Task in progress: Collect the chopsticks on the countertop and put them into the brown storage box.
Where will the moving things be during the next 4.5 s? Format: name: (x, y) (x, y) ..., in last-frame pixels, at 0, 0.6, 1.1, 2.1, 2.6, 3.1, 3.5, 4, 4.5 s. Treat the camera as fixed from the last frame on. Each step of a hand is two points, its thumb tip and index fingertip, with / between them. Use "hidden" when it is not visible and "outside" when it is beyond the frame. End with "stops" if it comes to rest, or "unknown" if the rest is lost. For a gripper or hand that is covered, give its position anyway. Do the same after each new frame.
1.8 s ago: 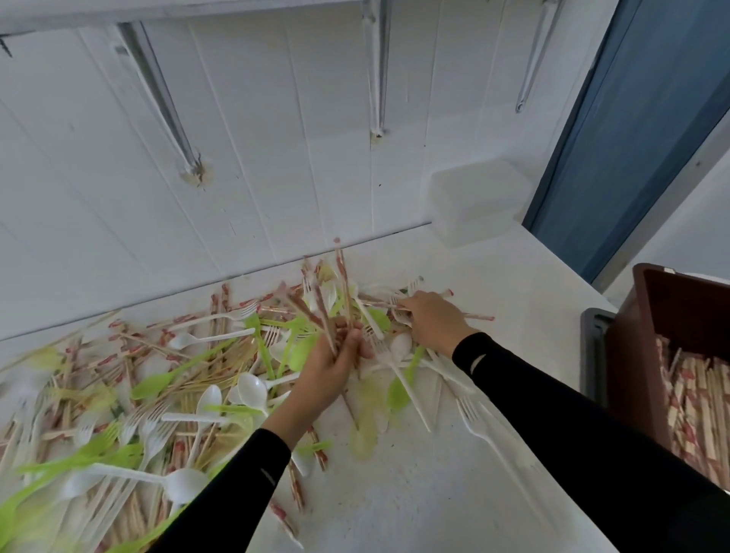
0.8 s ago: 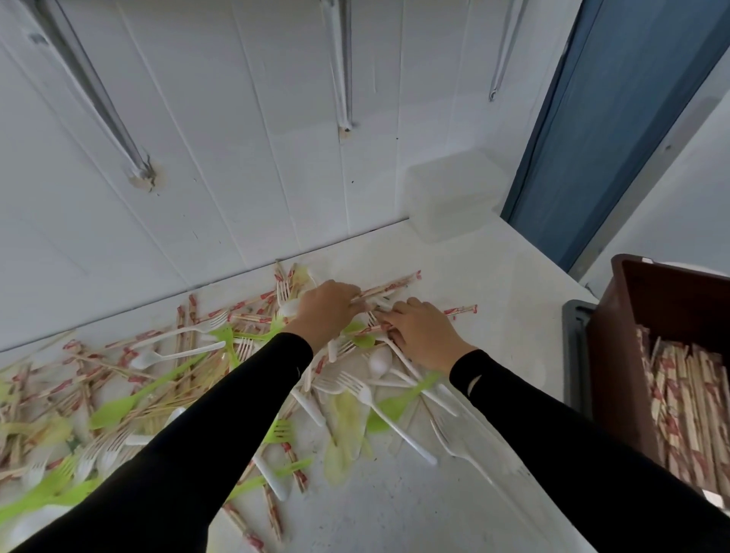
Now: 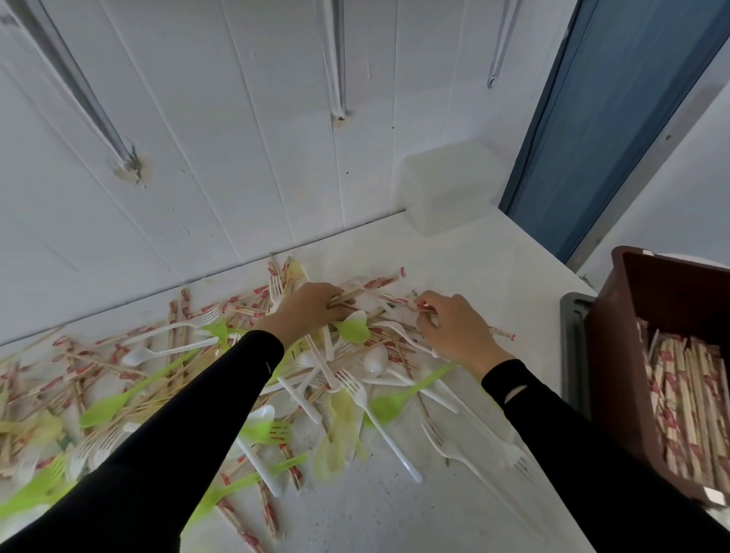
bunch of wrapped chopsticks: (340, 299) (347, 315) (351, 316) (344, 309) (328, 288) (318, 273) (292, 278) (276, 310) (265, 327)
bunch of wrapped chopsticks: (439, 312) (443, 295) (416, 346) (397, 351) (392, 356) (386, 359) (386, 362) (404, 272) (380, 317)
left hand: (349, 307)/(345, 303) (339, 314)/(346, 301) (339, 312)/(343, 301) (338, 312)/(334, 305) (332, 288)/(321, 303) (336, 273)/(333, 298) (312, 281)/(312, 262) (296, 297)/(302, 303) (285, 313)/(305, 342)
right hand: (422, 312)/(416, 305) (432, 290)/(420, 288) (403, 350)/(411, 343) (391, 355)/(405, 366) (379, 372)/(396, 377) (360, 382)/(394, 385) (356, 388)/(379, 387) (399, 270)/(394, 275) (371, 319)/(369, 333)

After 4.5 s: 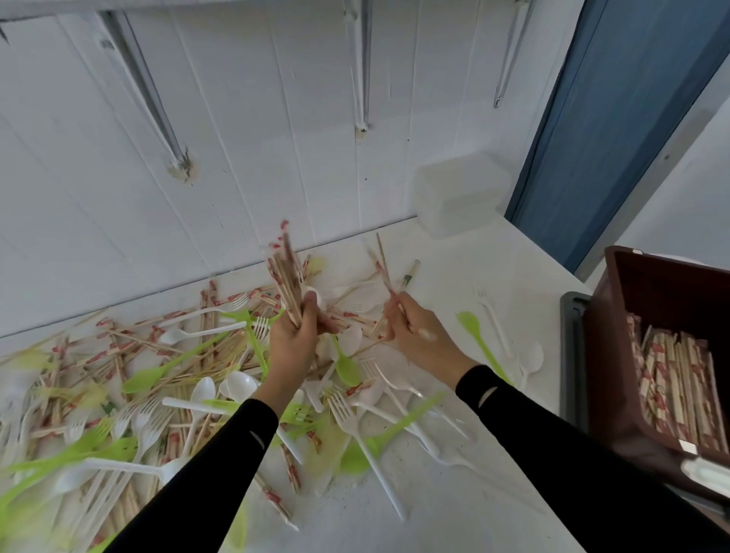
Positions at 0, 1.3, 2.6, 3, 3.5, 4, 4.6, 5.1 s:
bunch of wrapped chopsticks: (294, 306) (308, 264) (324, 334) (348, 365) (316, 312) (314, 287) (590, 223) (705, 337)
bunch of wrapped chopsticks: (396, 301) (415, 279) (406, 336) (442, 332) (454, 330) (465, 315) outside outside
left hand: (312, 295)/(329, 321) (313, 269)/(317, 279) (338, 352)/(333, 350) (364, 389)/(334, 382) (336, 323)/(330, 333) (326, 260)/(318, 244) (635, 218)/(634, 219) outside
right hand: (389, 302)/(386, 315) (393, 282)/(399, 280) (402, 351)/(413, 350) (429, 333)/(433, 349) (430, 301)/(423, 311) (451, 296)/(432, 305) outside (726, 344)/(710, 345)

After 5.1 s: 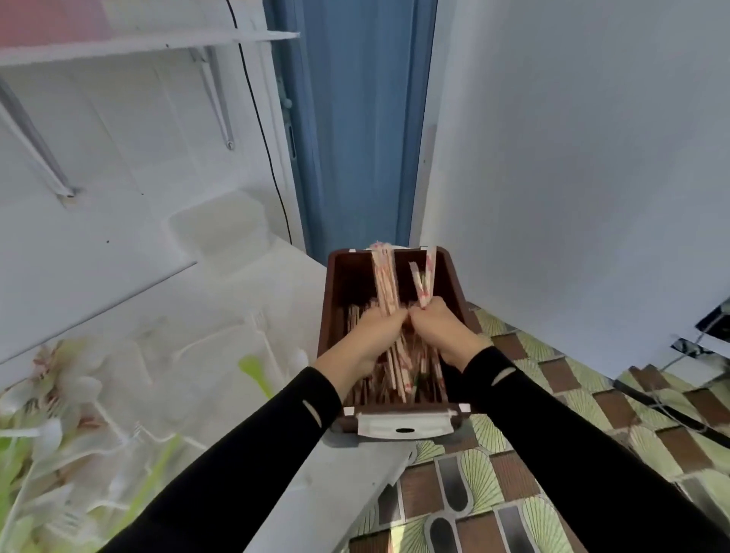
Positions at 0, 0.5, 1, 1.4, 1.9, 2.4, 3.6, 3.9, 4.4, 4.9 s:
bunch of wrapped chopsticks: (390, 308) (378, 329) (375, 333) (372, 323) hidden hidden hidden hidden hidden hidden
bunch of wrapped chopsticks: (427, 306) (409, 325) (405, 331) (407, 324) hidden hidden hidden hidden hidden hidden
left hand: (408, 308)/(413, 309) (382, 354)/(368, 332) (373, 367)/(373, 342) (375, 344)/(377, 334) (168, 396)/(193, 393) outside outside outside outside/(13, 395) outside
right hand: (407, 308)/(408, 310) (412, 342)/(422, 303) (408, 351)/(403, 338) (402, 361)/(394, 354) (220, 360)/(207, 361) outside (35, 427)/(34, 426) (54, 404)/(65, 409) (47, 401)/(48, 410) (76, 396)/(79, 397)

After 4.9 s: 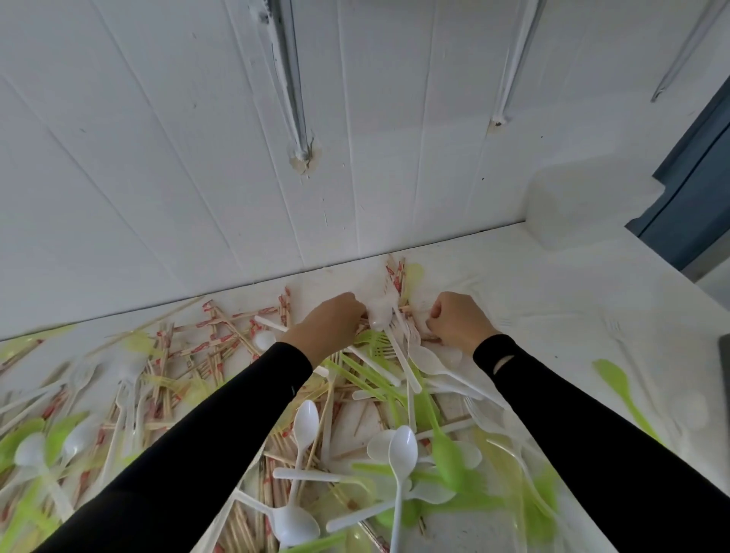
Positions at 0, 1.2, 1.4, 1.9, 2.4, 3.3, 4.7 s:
bunch of wrapped chopsticks: hidden (296, 293) (277, 311) (299, 342) (323, 303) (331, 322) (301, 290)
bunch of wrapped chopsticks: (397, 283) (397, 283) (397, 283) (397, 283) (384, 299) (394, 293) (415, 249)
left hand: (351, 319)/(357, 319) (296, 321)/(310, 301) (303, 329)/(305, 307) (320, 331)/(324, 347) (335, 307)/(333, 309) (319, 346)/(316, 338) (317, 290)/(317, 289)
right hand: (436, 320)/(435, 322) (460, 345)/(450, 325) (429, 342)/(410, 330) (397, 313)/(412, 306) (386, 320)/(393, 317) (391, 321)/(398, 320) (412, 270)/(399, 267)

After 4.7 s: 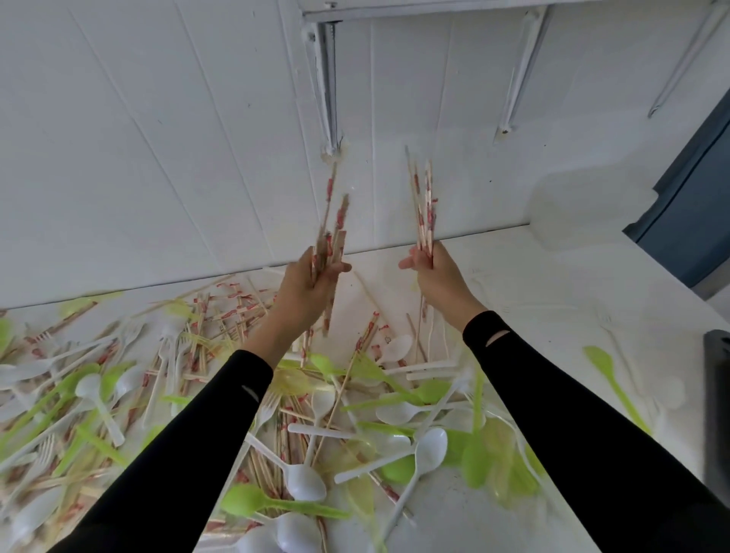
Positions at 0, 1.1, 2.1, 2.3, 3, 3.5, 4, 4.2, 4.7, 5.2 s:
bunch of wrapped chopsticks: (326, 260) (349, 280) (296, 307) (326, 311) (466, 275) (422, 305) (361, 302) (362, 306) (365, 306) (339, 271)
bunch of wrapped chopsticks: (425, 237) (483, 254) (419, 316) (444, 299) (613, 277) (554, 346) (440, 350) (426, 346) (454, 345) (438, 353)
left hand: (340, 261)/(340, 261) (372, 281)/(371, 293) (322, 314)/(328, 325) (355, 325)/(357, 325) (497, 293)/(486, 293) (441, 309)/(438, 303) (368, 322)/(356, 320) (373, 336)/(353, 329) (367, 326)/(354, 330) (354, 283)/(347, 280)
right hand: (421, 251)/(410, 249) (462, 242)/(442, 271) (397, 302)/(381, 328) (429, 269)/(407, 284) (623, 222)/(593, 215) (521, 321)/(507, 324) (430, 354)/(445, 359) (421, 354)/(434, 355) (427, 358)/(451, 361) (441, 364)/(452, 366)

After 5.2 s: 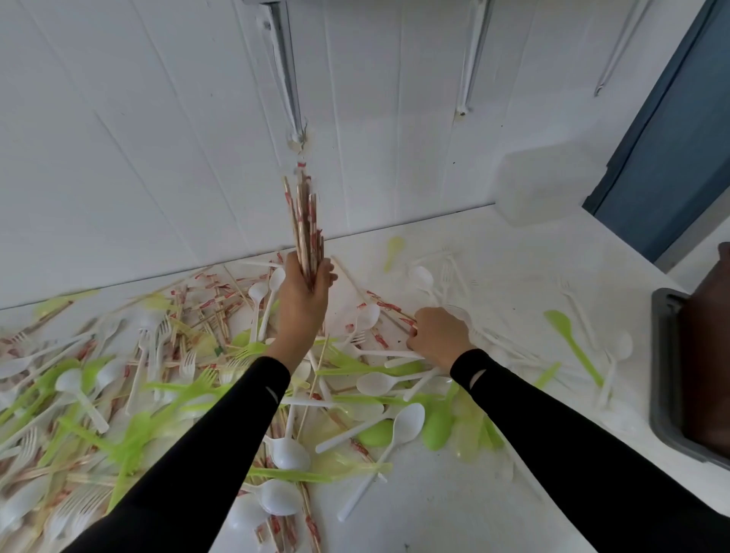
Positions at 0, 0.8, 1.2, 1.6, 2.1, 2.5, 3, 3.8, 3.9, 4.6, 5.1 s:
bunch of wrapped chopsticks: (308, 251) (353, 301) (370, 344) (354, 341) (326, 324) (302, 331) (332, 328) (324, 350) (325, 352) (319, 320) (348, 299)
bunch of wrapped chopsticks: (408, 324) (430, 304) (437, 359) (435, 367) (440, 366) (443, 328) (460, 264) (344, 296) (353, 292) (397, 271) (462, 272)
left hand: (323, 261)/(317, 259) (364, 316)/(358, 319) (374, 362)/(382, 336) (351, 353)/(351, 340) (325, 331)/(322, 322) (285, 342)/(290, 344) (333, 341)/(325, 335) (313, 348)/(327, 337) (304, 354)/(320, 342) (291, 334)/(301, 321) (332, 298)/(343, 291)
right hand: (413, 335)/(421, 335) (410, 317)/(407, 320) (429, 368)/(421, 354) (418, 368)/(418, 353) (423, 369)/(429, 359) (426, 339)/(441, 335) (437, 248)/(443, 253) (338, 318)/(354, 312) (343, 314)/(360, 309) (379, 267)/(381, 278) (444, 257)/(433, 257)

